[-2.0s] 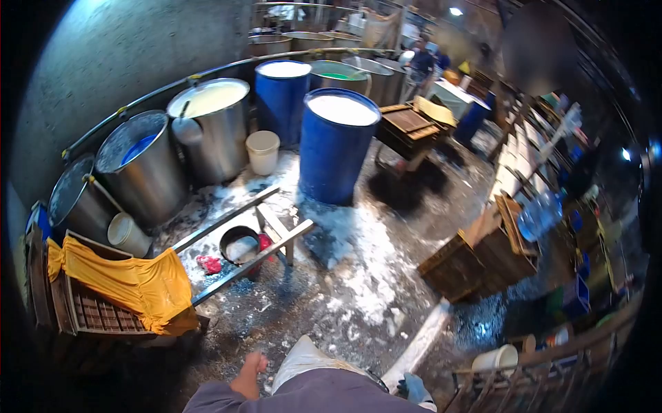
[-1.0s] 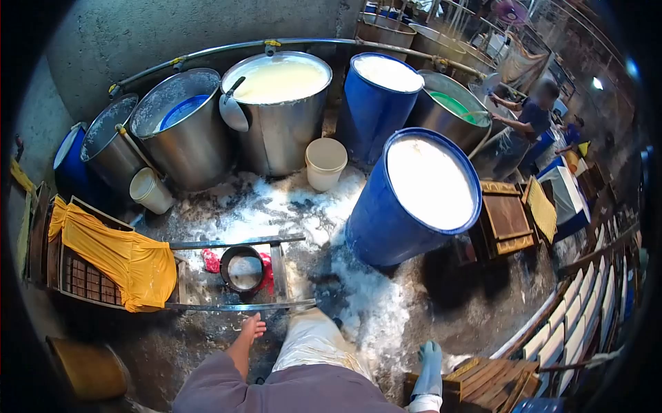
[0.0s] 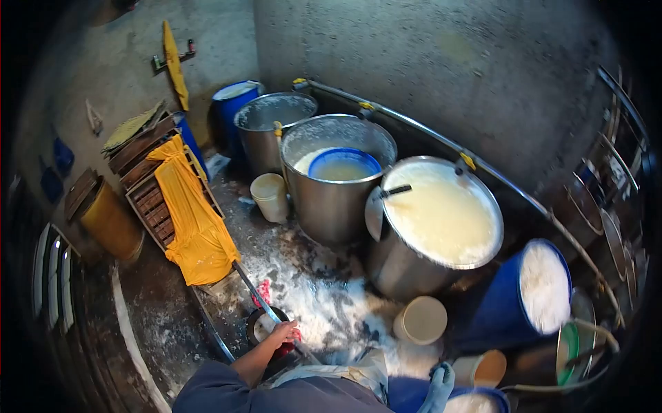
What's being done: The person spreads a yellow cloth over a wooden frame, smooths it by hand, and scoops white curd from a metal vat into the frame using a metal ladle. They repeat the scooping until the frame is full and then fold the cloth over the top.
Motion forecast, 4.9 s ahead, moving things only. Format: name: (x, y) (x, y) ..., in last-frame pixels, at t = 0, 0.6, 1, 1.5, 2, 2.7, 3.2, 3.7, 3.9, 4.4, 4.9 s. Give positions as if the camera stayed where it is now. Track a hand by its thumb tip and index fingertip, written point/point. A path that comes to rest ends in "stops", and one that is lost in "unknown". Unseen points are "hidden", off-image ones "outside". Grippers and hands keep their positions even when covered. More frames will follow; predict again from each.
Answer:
yellow cloth: (194, 225) (194, 225) (194, 225) (194, 225) (187, 222) (194, 241) (247, 290) (251, 295) (227, 274) (207, 256) (229, 259)
square wooden mold frame: (163, 212) (163, 212) (163, 212) (163, 212) (163, 212) (170, 201) (174, 214) (200, 256) (209, 263) (204, 259) (202, 255)
left hand: (297, 320)/(297, 324) (315, 295)/(316, 301) (286, 320)/(294, 321) (218, 237)/(221, 241) (197, 202)/(199, 205) (179, 227)/(174, 232) (291, 258)/(289, 286) (245, 279)/(243, 296) (221, 257)/(221, 271) (195, 242)/(195, 248) (212, 245)/(215, 251)
right hand: (441, 367)/(443, 361) (413, 242)/(413, 240) (327, 201)/(333, 205) (254, 174)/(254, 175) (178, 141)/(177, 134) (160, 169)/(156, 163) (159, 185)/(156, 181) (181, 214)/(178, 214) (191, 222)/(190, 222) (194, 220)/(194, 219) (203, 210)/(202, 209)

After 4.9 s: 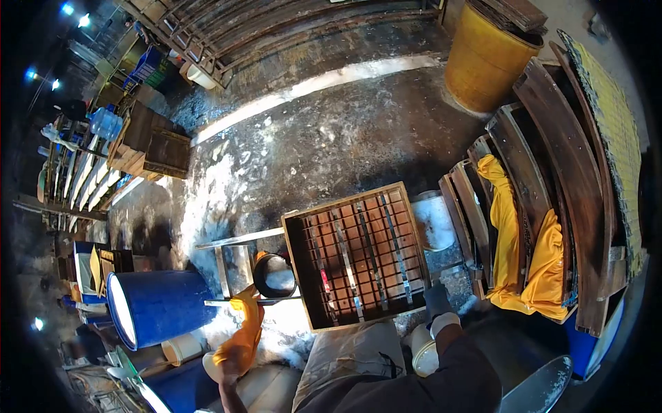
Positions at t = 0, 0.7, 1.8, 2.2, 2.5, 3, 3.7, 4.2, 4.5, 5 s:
yellow cloth: (242, 339) (232, 353) outside outside outside outside (332, 353) outside outside (334, 402)
square wooden mold frame: (357, 258) outside stops
left hand: (225, 347)/(226, 342) (206, 389)/(200, 388) unknown
right hand: (427, 286)/(434, 282) (229, 391)/(223, 382) unknown

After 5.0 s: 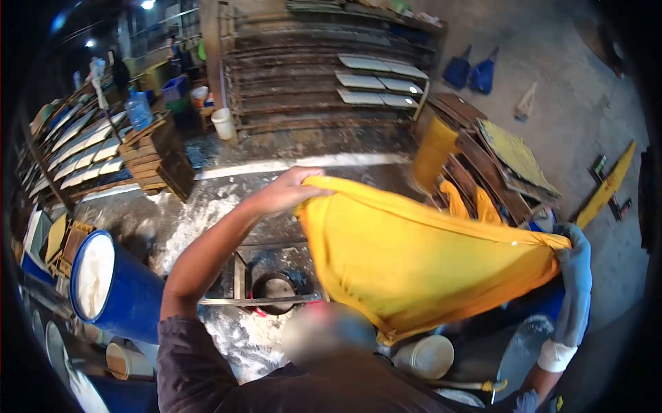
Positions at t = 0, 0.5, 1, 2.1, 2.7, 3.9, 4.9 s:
yellow cloth: (414, 258) (363, 289) (377, 229) (371, 224) (362, 263) (356, 255) (358, 231)
left hand: (332, 190)/(324, 192) (308, 244)/(294, 235) (235, 147)/(228, 146) (297, 192)/(296, 191) (321, 305)/(328, 310) (323, 304)/(319, 303) (316, 234)/(312, 228)
right hand: (561, 240)/(560, 225) (520, 303)/(516, 301) (566, 204)/(566, 201) (421, 186)/(419, 178) (419, 268)/(417, 270) (341, 287)/(335, 279) (361, 217)/(362, 211)

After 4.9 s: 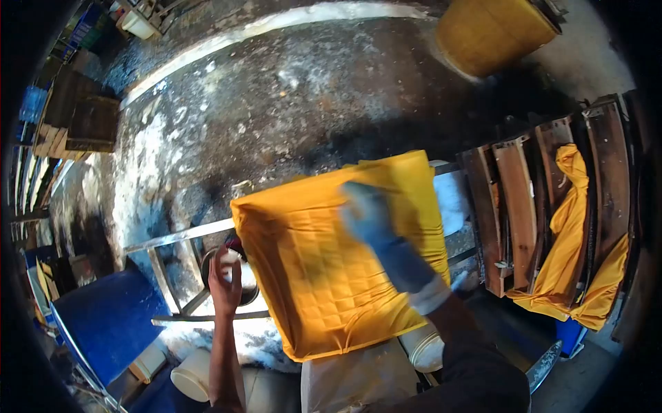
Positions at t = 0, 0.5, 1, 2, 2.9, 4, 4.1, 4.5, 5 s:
yellow cloth: (336, 258) (344, 252) (356, 250) (356, 248) (346, 255) (365, 259) stops
left hand: (237, 261)/(225, 246) (414, 222)/(417, 202) (422, 197)/(421, 178) (442, 259)/(448, 242) (427, 311)/(431, 285) (312, 341)/(311, 338) (307, 340)/(304, 338) (304, 343)/(296, 343) (412, 404)/(406, 398)
right hand: (346, 204)/(347, 187) (423, 144)/(420, 139) (464, 245)/(463, 242) (459, 316)/(454, 310) (460, 347)/(459, 343) (428, 392)/(429, 388) outside/(418, 407) outside outside

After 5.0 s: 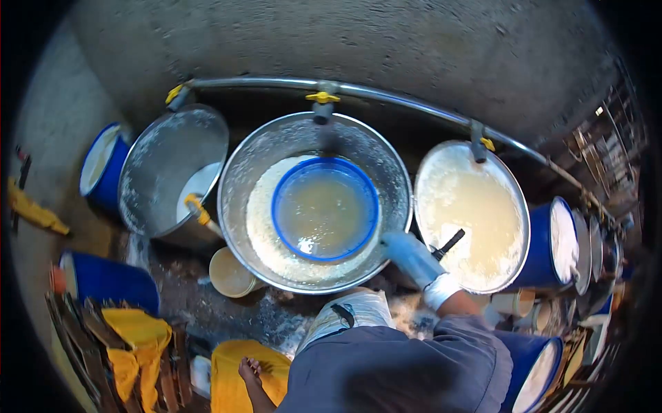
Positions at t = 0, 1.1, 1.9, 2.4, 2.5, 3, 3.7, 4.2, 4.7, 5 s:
metal ladle with black handle: (432, 258) (409, 268) (356, 176) (328, 215) (323, 217) (306, 221) (309, 184) (363, 185) (323, 208) (308, 217)
left hand: (243, 355)/(248, 356) (252, 330)/(255, 334) (258, 354)/(262, 357) (255, 325)/(259, 330) (254, 328)/(258, 331) (271, 355)/(278, 353) (252, 375)/(257, 375) (253, 313)/(258, 317) (248, 308)/(252, 311) (256, 339)/(261, 336)
right hand: (382, 248)/(384, 242) (463, 295)/(468, 282) (364, 204)/(368, 201) (336, 226)/(337, 227) (332, 229)/(333, 231) (322, 259)/(326, 262) (318, 223)/(323, 223) (368, 199)/(370, 201) (332, 221)/(334, 224) (322, 245)/(325, 249)

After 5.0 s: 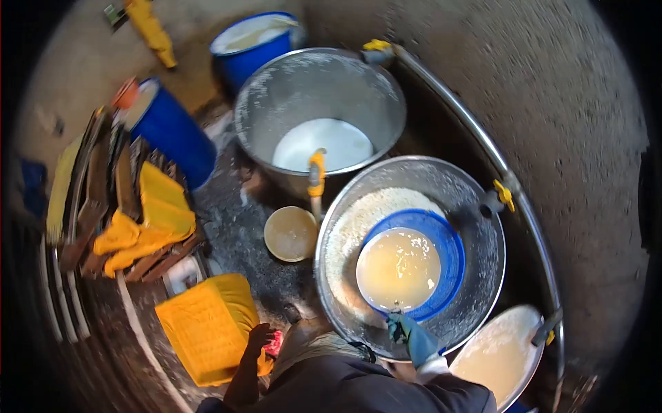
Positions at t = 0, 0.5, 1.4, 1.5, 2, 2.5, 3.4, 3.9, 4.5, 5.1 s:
metal ladle with black handle: (398, 271) (324, 273) (441, 264) (432, 263) (401, 266) (326, 271) (443, 258) (407, 269) (332, 271) (460, 256)
left hand: (264, 322)/(269, 322) (235, 346)/(239, 347) (287, 313)/(287, 316) (288, 311)/(288, 314) (265, 321)/(268, 321) (238, 342)/(242, 342) (299, 312)/(298, 315) (285, 310)/(287, 313) (245, 346)/(248, 347) (278, 306)/(279, 309)
right hand: (391, 313)/(391, 318) (336, 325)/(341, 327) (429, 289)/(425, 291) (423, 291)/(420, 293) (393, 308)/(393, 313) (336, 324)/(341, 323) (437, 288)/(436, 291) (399, 302)/(399, 308) (343, 324)/(346, 329) (458, 287)/(461, 289)

